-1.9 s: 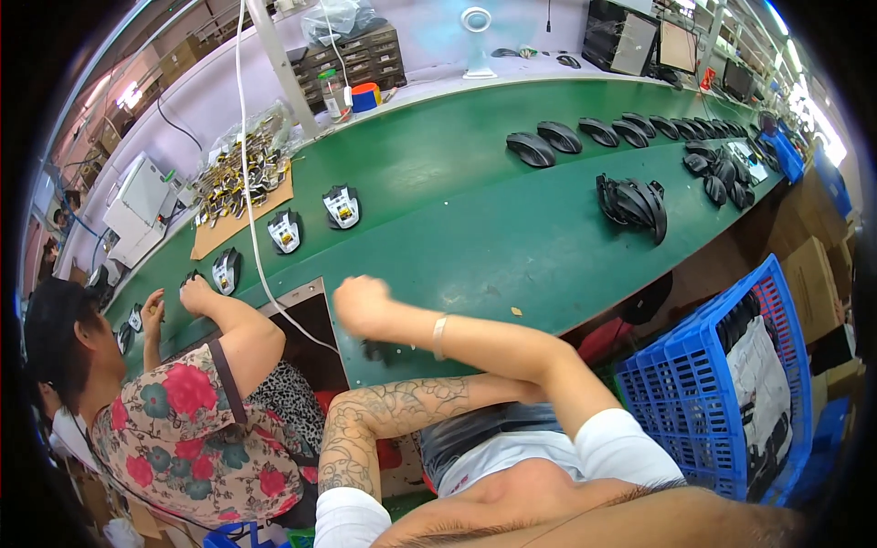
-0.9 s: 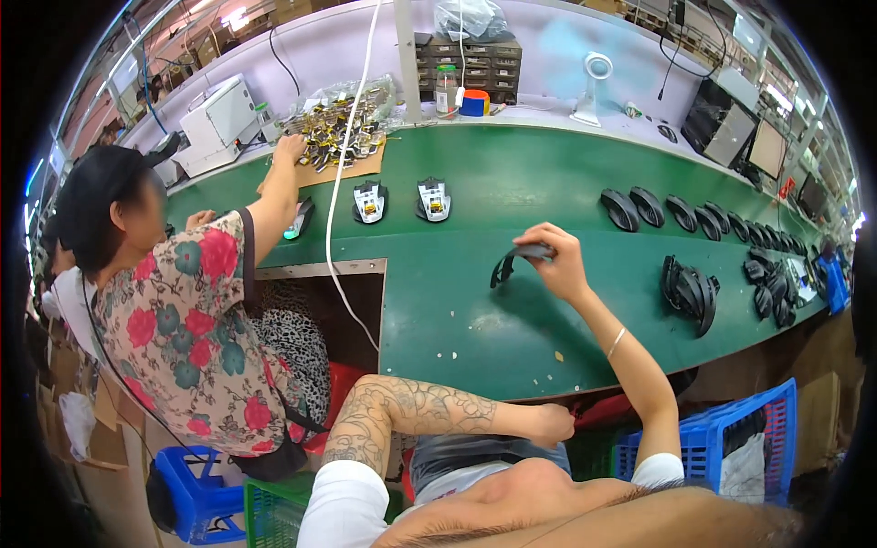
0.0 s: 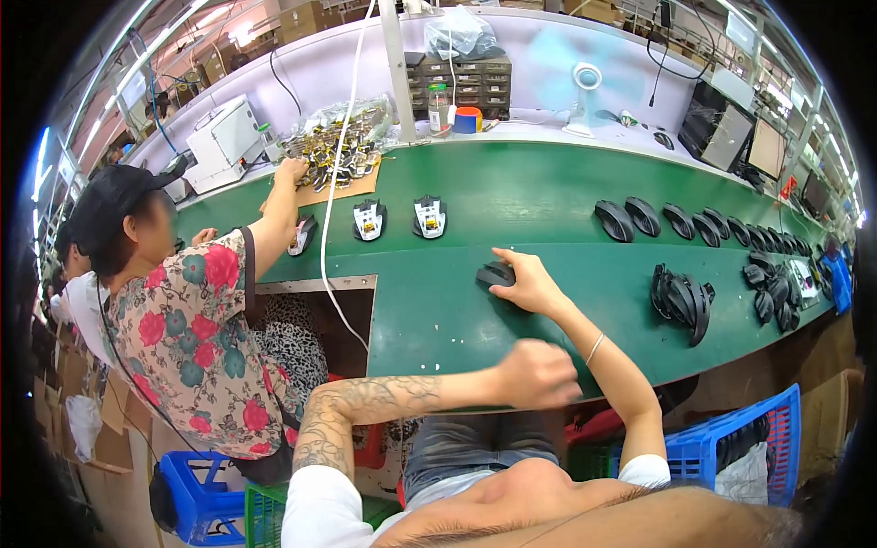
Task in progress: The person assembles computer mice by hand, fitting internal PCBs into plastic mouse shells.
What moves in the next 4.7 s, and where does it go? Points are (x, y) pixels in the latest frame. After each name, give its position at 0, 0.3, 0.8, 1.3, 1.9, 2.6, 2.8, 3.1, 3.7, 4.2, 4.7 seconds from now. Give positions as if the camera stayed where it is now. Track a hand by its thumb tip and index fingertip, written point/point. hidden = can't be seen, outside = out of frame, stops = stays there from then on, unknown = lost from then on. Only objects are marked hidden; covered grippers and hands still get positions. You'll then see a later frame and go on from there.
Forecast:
black mouse top shell: (495, 275) (494, 258) (486, 250) (484, 250) (489, 254) (484, 256) (484, 255) (497, 244) (499, 234) (502, 227) (472, 233)
mouse base with white PCB: (429, 216) (429, 216) (429, 216) (429, 216) (429, 216) (429, 216) (429, 216) (429, 216) (429, 216) (450, 195) (451, 225)
left hand: (574, 386)/(561, 378) (452, 251)/(469, 261) (467, 249)/(473, 262) (463, 246)/(471, 263) (471, 255)/(476, 262) (441, 238)/(472, 247) (428, 236)/(462, 243) (409, 234)/(443, 237) (360, 233)/(376, 247) (465, 204)/(422, 195) (454, 212)/(465, 222)
right hand: (495, 292)/(498, 247) (495, 278)/(496, 226) (485, 270)/(491, 226) (486, 268)/(487, 230) (486, 272)/(485, 231) (487, 272)/(483, 231) (487, 273)/(483, 230) (495, 263)/(500, 219) (496, 250)/(507, 207) (495, 251)/(514, 215) (475, 258)/(491, 220)

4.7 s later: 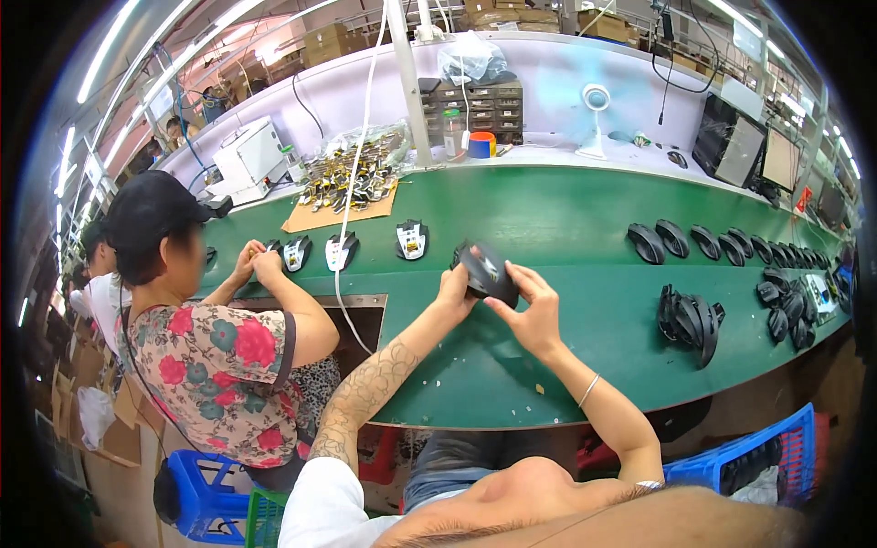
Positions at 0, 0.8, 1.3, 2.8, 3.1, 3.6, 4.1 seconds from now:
black mouse top shell: (489, 271) (481, 274) (476, 276) (484, 277) (480, 279) (479, 280) (571, 246)
left hand: (472, 248)/(483, 256) (478, 266)/(480, 268) (488, 278)/(473, 266) (458, 270)/(478, 266) (460, 266)/(479, 264) (460, 264)/(474, 267) (471, 267)/(478, 265)
right hand: (491, 300)/(509, 262) (488, 297)/(504, 262) (487, 297)/(501, 257) (515, 278)/(506, 285) (506, 283)/(500, 285) (503, 287)/(498, 287) (584, 255)/(581, 262)

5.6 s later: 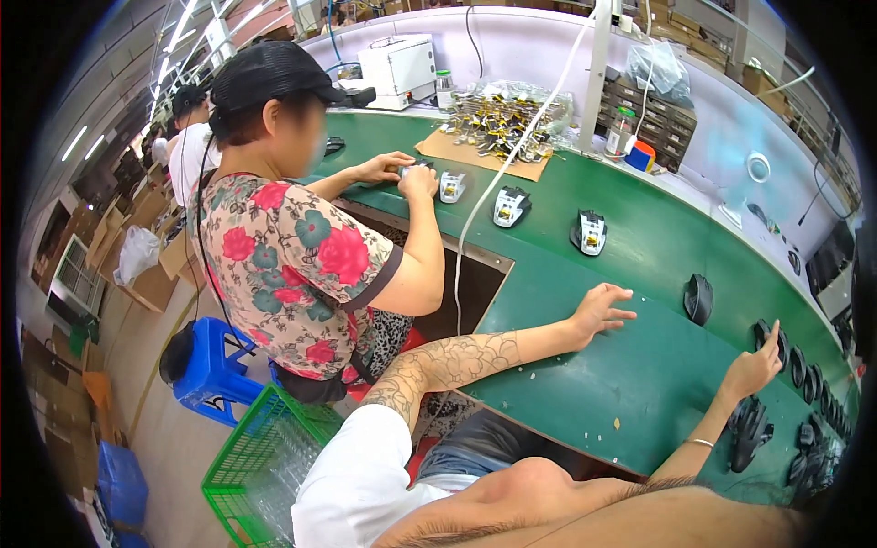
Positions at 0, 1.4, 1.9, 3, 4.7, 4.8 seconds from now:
black mouse top shell: hidden (635, 344) (635, 330) (650, 298) (659, 293) (644, 297)
mouse base with white PCB: (588, 232) (588, 232) (588, 232) (588, 232) (634, 305) (627, 303)
left hand: (628, 292)/(625, 293) (623, 317)/(629, 332) (618, 305)/(629, 319) (570, 241)/(583, 255) (612, 265)/(631, 281) (608, 266)/(627, 281)
right hand: (759, 355)/(778, 321) (626, 346)/(651, 317) (626, 340)/(635, 315) (639, 312)/(650, 292) (634, 315)/(658, 296) (626, 318)/(650, 296)

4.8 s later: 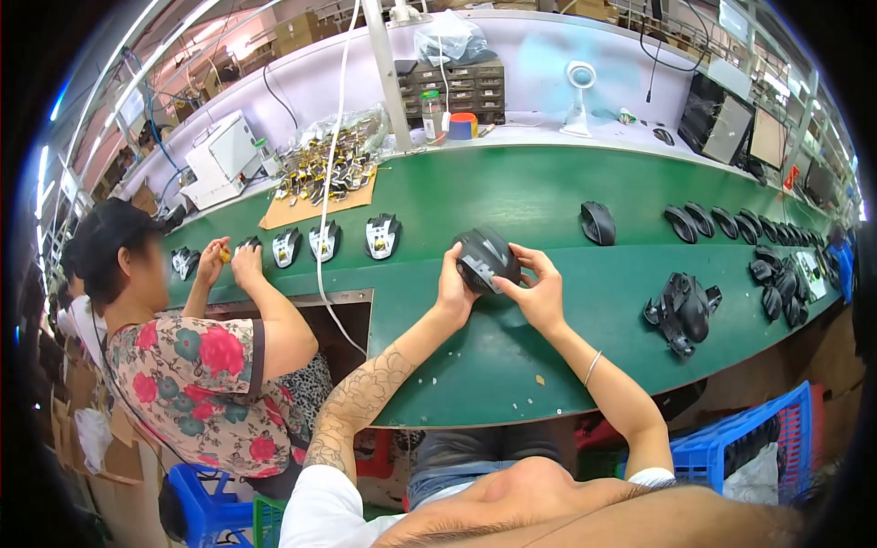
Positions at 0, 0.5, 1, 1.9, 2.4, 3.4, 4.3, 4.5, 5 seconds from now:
black mouse top shell: (493, 255) (490, 264) (479, 255) (486, 263) (555, 230) (580, 222) stops
left hand: (457, 243)/(486, 246) (494, 262)/(478, 252) (486, 253)/(471, 238) (451, 239)/(468, 242) (444, 238)/(457, 235) (473, 244)/(479, 241) (505, 259)/(502, 248) (526, 286)/(519, 251) (515, 262)/(516, 252)
right hand: (497, 280)/(511, 248) (493, 282)/(506, 248) (508, 258)/(504, 246) (516, 262)/(506, 268) (567, 240)/(582, 247) (666, 281)/(662, 271) (654, 237)/(645, 208) (546, 269)/(520, 255) (517, 260)/(529, 222)

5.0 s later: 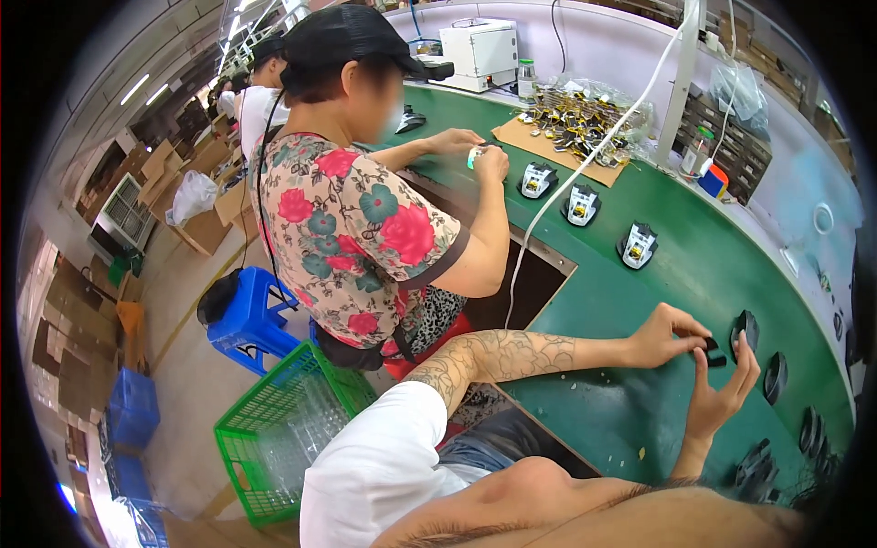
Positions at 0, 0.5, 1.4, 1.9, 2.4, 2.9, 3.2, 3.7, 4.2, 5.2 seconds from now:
black mouse top shell: (714, 352) (711, 350) (684, 376) (688, 359) (685, 354) (679, 354) (695, 357) (689, 342) (686, 343) (658, 253)
left hand: (699, 348)/(705, 340) (698, 350)/(703, 335) (683, 358)/(676, 367) (681, 351)/(673, 359) (679, 346)/(679, 335) (675, 323)/(671, 308) (650, 282)/(648, 278) (596, 266)/(594, 264) (583, 253)/(578, 252) (639, 276)/(641, 271)
right hand: (705, 350)/(739, 331) (694, 355)/(728, 341) (670, 384)/(702, 369) (668, 373)/(706, 342) (669, 370)/(702, 337) (668, 372)/(701, 342) (684, 372)/(716, 344) (681, 358)/(708, 327) (679, 357)/(705, 325) (652, 248)/(664, 259)

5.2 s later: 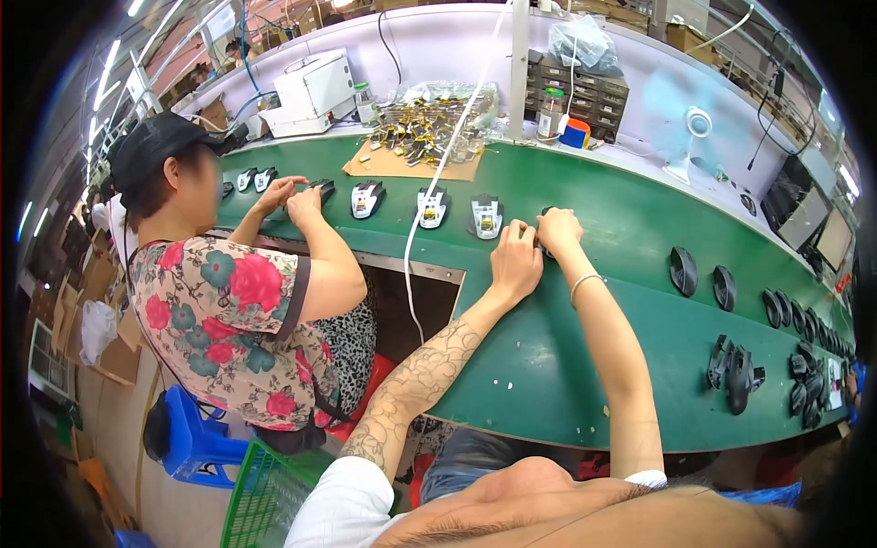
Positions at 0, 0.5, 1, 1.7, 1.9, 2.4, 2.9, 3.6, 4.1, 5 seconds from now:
black mouse top shell: (545, 219) (558, 216) (573, 247) (601, 272) (602, 275) (599, 283) (597, 287) (664, 273) (667, 260) (667, 260)
mouse base with white PCB: hidden hidden (563, 250) (590, 278) hidden hidden hidden hidden hidden hidden
left hand: (534, 248)/(534, 243) (537, 240)/(533, 231) (588, 260)/(584, 249) (601, 288)/(594, 264) (599, 290)/(594, 265) (582, 267)/(587, 268) (560, 252)/(581, 264) (566, 247)/(577, 244) (573, 257)/(580, 247) (587, 278)/(591, 265)
right hand: (537, 218)/(554, 223) (547, 225)/(580, 211) (574, 281)/(597, 231) (628, 294)/(614, 285) (627, 296)/(614, 287) (623, 298)/(612, 292) (623, 294)/(610, 293) (667, 290)/(680, 292) (676, 311)/(689, 302) (704, 313)/(719, 268)

